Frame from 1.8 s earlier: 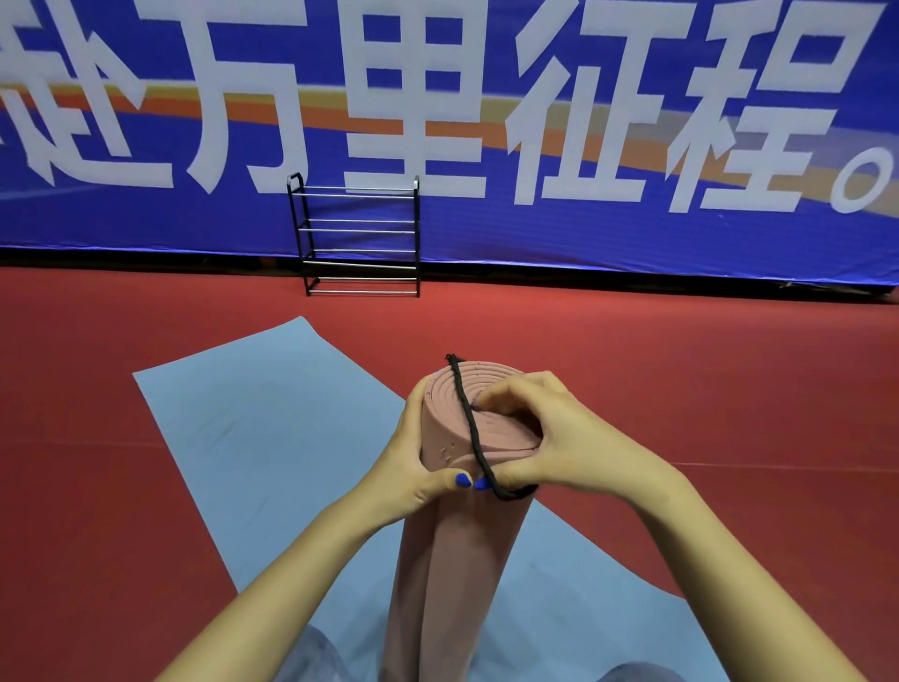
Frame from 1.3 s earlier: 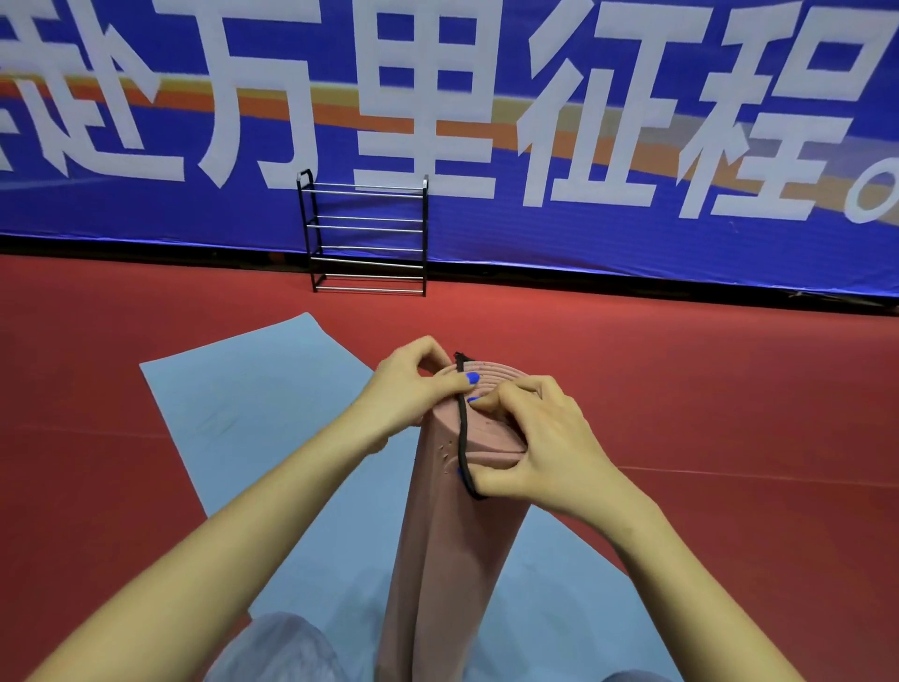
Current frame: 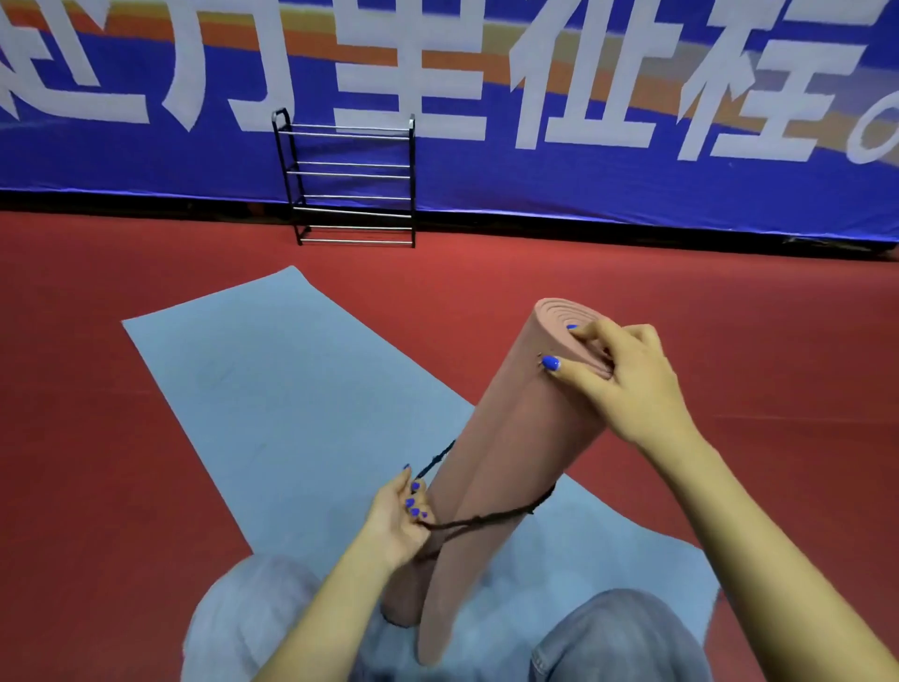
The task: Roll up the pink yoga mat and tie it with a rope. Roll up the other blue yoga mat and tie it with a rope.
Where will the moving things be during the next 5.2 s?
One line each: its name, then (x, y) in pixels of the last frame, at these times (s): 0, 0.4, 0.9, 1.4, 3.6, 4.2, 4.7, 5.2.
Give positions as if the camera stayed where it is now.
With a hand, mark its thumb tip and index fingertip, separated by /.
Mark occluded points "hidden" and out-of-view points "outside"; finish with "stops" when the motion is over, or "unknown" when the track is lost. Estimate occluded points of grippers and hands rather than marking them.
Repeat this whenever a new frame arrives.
pink yoga mat: (494, 471) (493, 470) (504, 467) (539, 476) hidden hidden outside outside
black rope loop: (485, 519) (491, 494) (455, 521) (510, 546) hidden hidden outside outside
left hand: (416, 471)/(415, 492) (579, 553)/(565, 545) (394, 447)/(397, 449) (425, 435)/(440, 444) unknown
right hand: (541, 361)/(565, 342) (524, 326)/(557, 325) (527, 342)/(559, 333) (549, 346)/(581, 340) unknown

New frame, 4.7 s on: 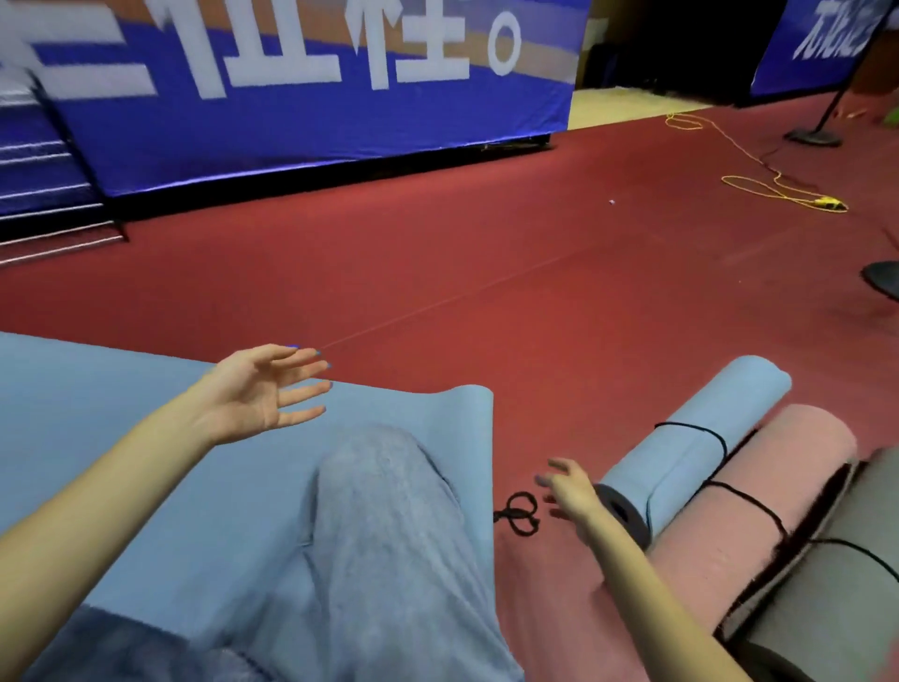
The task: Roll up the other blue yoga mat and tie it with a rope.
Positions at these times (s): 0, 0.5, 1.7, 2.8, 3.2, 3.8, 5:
blue yoga mat with alignment lines: (183, 506) (183, 506) (250, 488) (45, 559) (53, 561) (52, 479) (202, 427)
left hand: (295, 356)/(316, 357) (113, 508)/(132, 496) (213, 575)/(222, 553) outside outside outside (220, 586)/(209, 570)
right hand: (537, 481)/(544, 462) (206, 389)/(174, 380) (444, 530)/(489, 540) outside unknown

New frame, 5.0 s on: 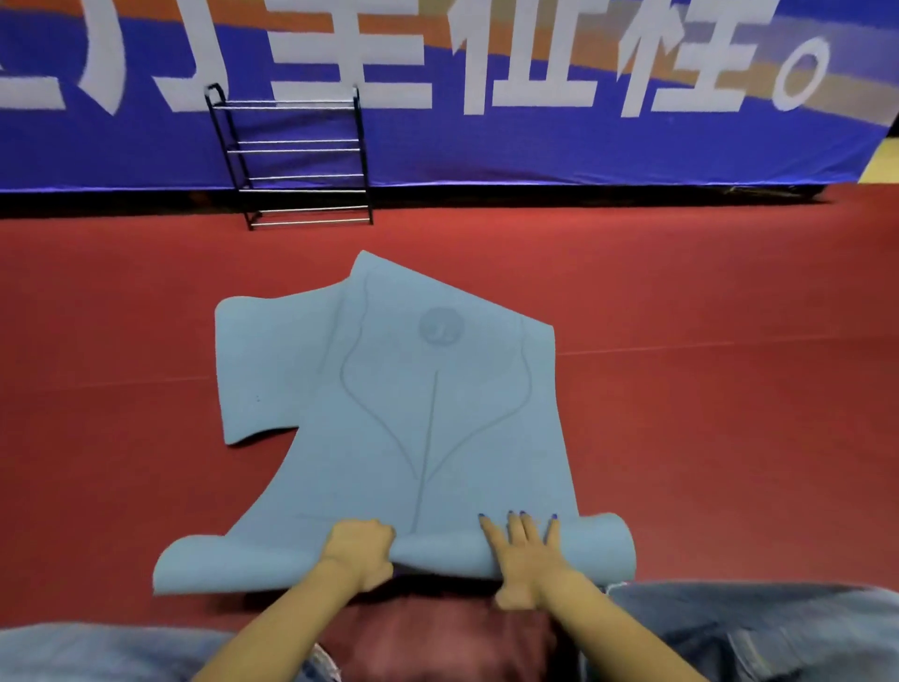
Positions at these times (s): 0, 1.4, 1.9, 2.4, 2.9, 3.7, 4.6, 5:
blue yoga mat with alignment lines: (414, 401) (471, 24) (442, 229) (427, 332) (424, 350) (425, 350) (430, 365) (428, 375)
left hand: (388, 560)/(381, 538) outside unknown
right hand: (501, 590)/(489, 509) outside unknown

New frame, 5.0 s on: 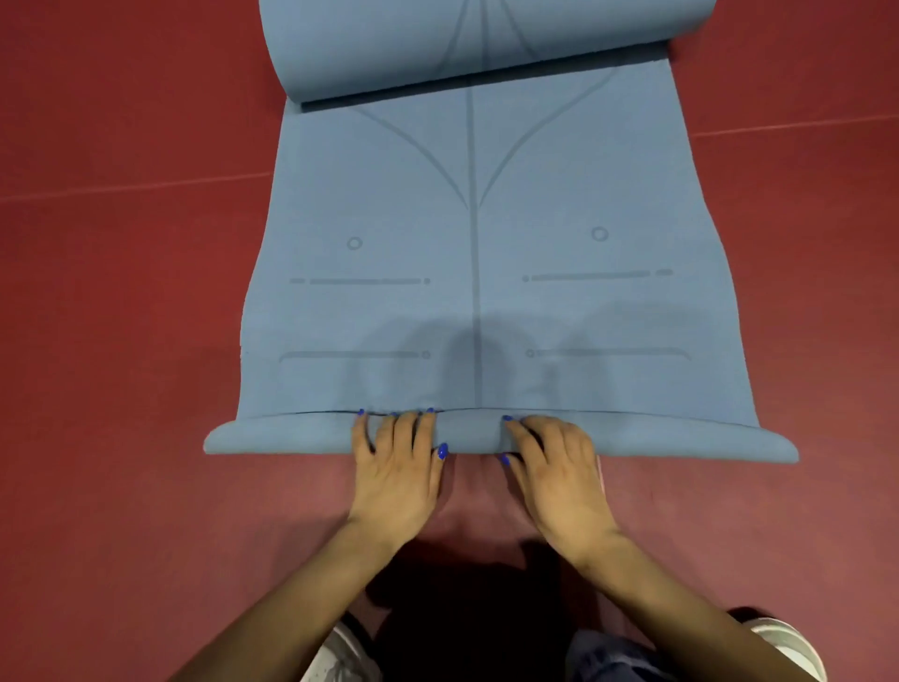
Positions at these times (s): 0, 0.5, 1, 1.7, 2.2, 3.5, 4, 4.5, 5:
blue yoga mat with alignment lines: (475, 204) (474, 228) (487, 215) (478, 244) (475, 287) (476, 310) stops
left hand: (436, 445)/(421, 414) (469, 424)/(443, 426) (486, 446)/(452, 433) (472, 443)/(438, 445) (473, 445)/(449, 447) (471, 428)/(452, 381) (503, 450)/(477, 362) (502, 442)/(481, 359) (505, 433)/(484, 356)
right hand: (509, 448)/(515, 416) (508, 456)/(505, 425) (500, 459)/(494, 430) (506, 470)/(503, 442) (507, 478)/(503, 453) (500, 449)/(520, 458) (500, 432)/(510, 441) (559, 427)/(561, 422) (550, 425)/(577, 421)

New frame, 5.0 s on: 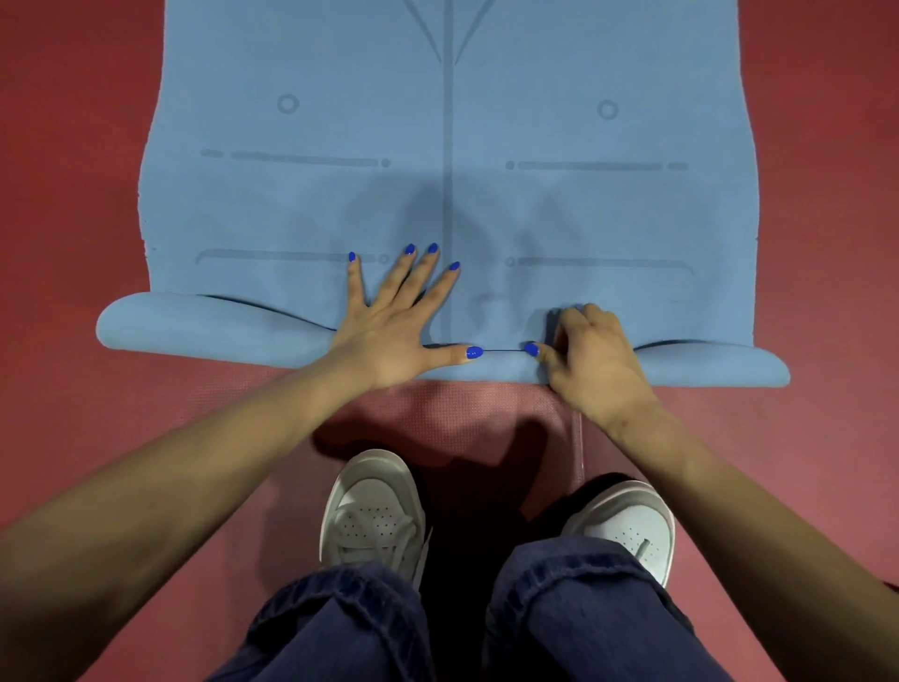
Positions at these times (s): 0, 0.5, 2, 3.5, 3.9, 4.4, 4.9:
right hand: (529, 338)/(559, 335) (542, 369)/(565, 365) (608, 366)/(626, 368) (657, 369)/(654, 348) (643, 343)/(654, 352) (671, 353)/(675, 363) (537, 320)/(642, 281)

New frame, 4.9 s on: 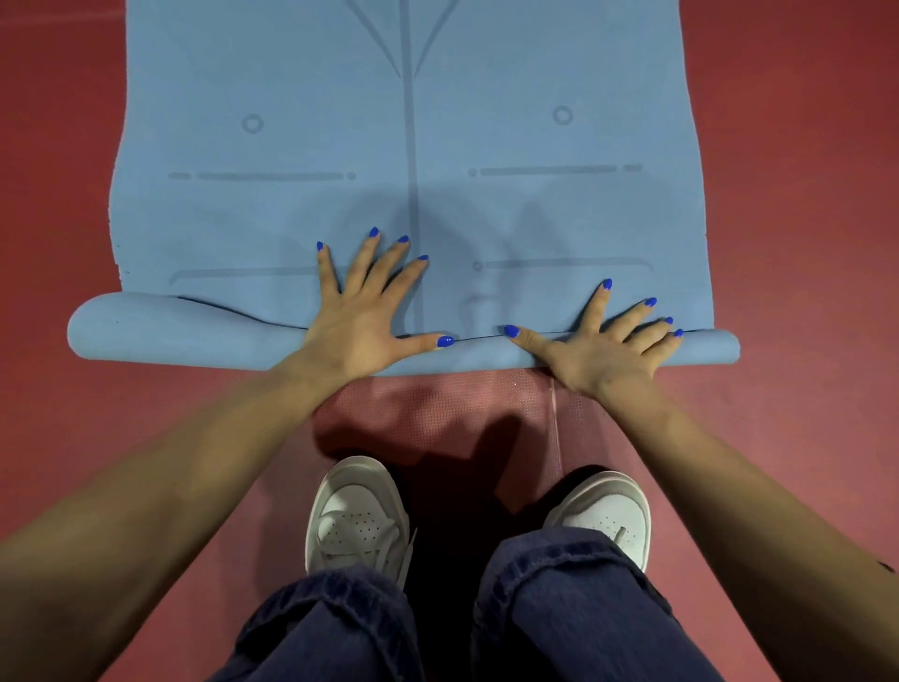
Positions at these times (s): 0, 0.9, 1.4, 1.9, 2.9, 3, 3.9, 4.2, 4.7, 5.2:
blue yoga mat with alignment lines: (412, 186) (412, 192) (414, 200) (412, 193) (411, 203) (410, 197) (409, 136) (407, 120) (407, 104) (407, 103)
left hand: (449, 336)/(421, 257) (317, 349)/(298, 354) (286, 329)/(273, 354) (238, 354)/(222, 363) (286, 382)/(268, 341) (289, 371)/(270, 338) (300, 307)/(275, 242) (297, 292)/(251, 203) (296, 286)/(251, 201) (310, 291)/(263, 225)
right hand: (506, 322)/(607, 278) (501, 323)/(603, 281) (501, 321)/(602, 285) (500, 324)/(603, 283) (524, 308)/(591, 258) (525, 304)/(581, 252) (549, 217)/(570, 247) (534, 241)/(558, 269) (550, 286)/(552, 251) (545, 265)/(541, 239)

